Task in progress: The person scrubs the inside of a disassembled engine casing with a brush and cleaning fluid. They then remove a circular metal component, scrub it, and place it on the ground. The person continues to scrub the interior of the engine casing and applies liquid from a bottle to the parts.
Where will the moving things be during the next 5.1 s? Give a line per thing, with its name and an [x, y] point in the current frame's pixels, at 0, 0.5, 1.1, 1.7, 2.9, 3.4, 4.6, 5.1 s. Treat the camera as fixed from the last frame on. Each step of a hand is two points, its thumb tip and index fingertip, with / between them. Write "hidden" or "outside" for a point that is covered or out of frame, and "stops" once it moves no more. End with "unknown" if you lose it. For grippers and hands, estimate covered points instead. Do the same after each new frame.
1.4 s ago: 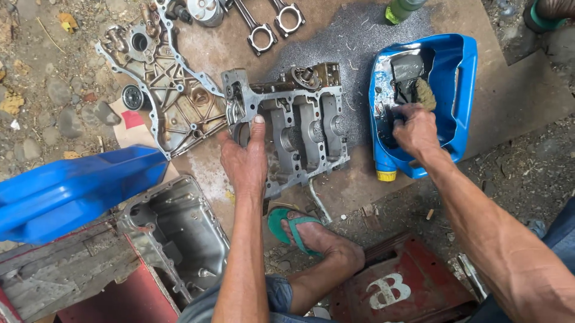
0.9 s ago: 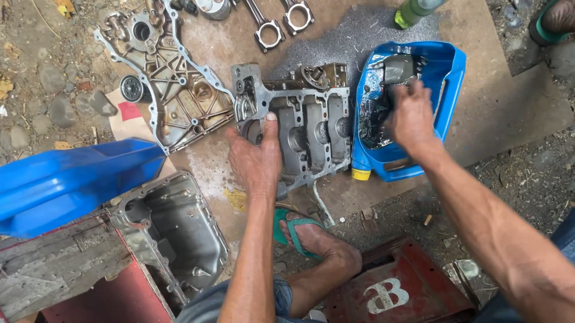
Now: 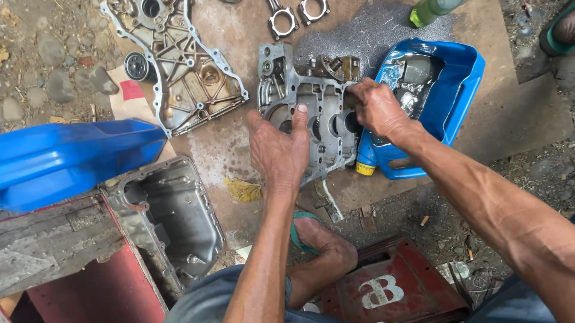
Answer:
gray aluminum engine casing: [308, 118] [309, 113] [309, 121] [322, 87] [363, 131] [330, 130] [366, 111] [382, 66]
blue cut-open jug basin: [420, 106] [420, 106] [420, 106] [416, 109] [389, 132] [378, 128] [355, 116] [355, 116]
yellowish-brown scrubbing sponge: hidden hidden [464, 89] hidden hidden hidden [386, 123] [381, 131]
left hand: [301, 108]/[259, 114] [303, 106]/[258, 111] [300, 127]/[264, 115] [307, 131]/[303, 114] [369, 157]/[353, 120] [340, 118]/[303, 99] [397, 165]/[325, 97] [344, 114]/[355, 25]
right hand: [357, 101]/[347, 92] [348, 115]/[346, 118] [460, 92]/[464, 93] [437, 117]/[443, 120] [385, 109]/[384, 120] [375, 109]/[375, 118] [378, 128]/[384, 109] [382, 135]/[380, 120]

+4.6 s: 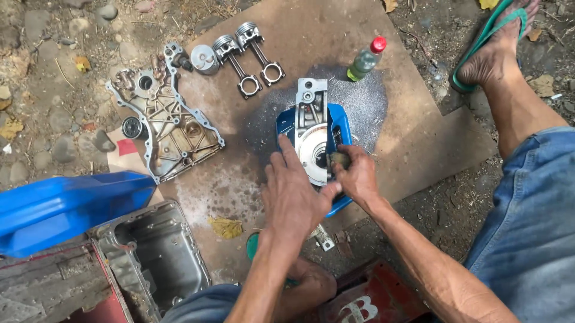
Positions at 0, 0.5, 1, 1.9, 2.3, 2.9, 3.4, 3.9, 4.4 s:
gray aluminum engine casing: [313, 148] [325, 117] [313, 116] [306, 110] [308, 106] [302, 103] stops
yellowish-brown scrubbing sponge: [339, 161] [336, 167] [356, 142] [320, 107] [323, 111] [328, 120] [287, 105] [317, 145] [331, 146]
red-capped bottle of green liquid: [365, 61] [365, 61] [365, 61] [365, 61] [365, 61] [365, 61] [365, 61] [386, 66] [352, 190]
left hand: [338, 186]/[281, 139] [301, 153]/[301, 90] [280, 132]/[299, 84] [268, 128]/[266, 102] [262, 125]/[266, 99] [298, 124]/[293, 79] [285, 119]/[304, 99] [316, 158]/[325, 144] [323, 134]/[325, 133]
right hand: [333, 165]/[337, 151] [338, 171]/[335, 159] [361, 140]/[365, 132] [315, 111]/[312, 114] [283, 138]/[283, 146] [337, 123]/[339, 115] [368, 89]/[400, 60] [371, 80]/[393, 67] [370, 195]/[382, 174]

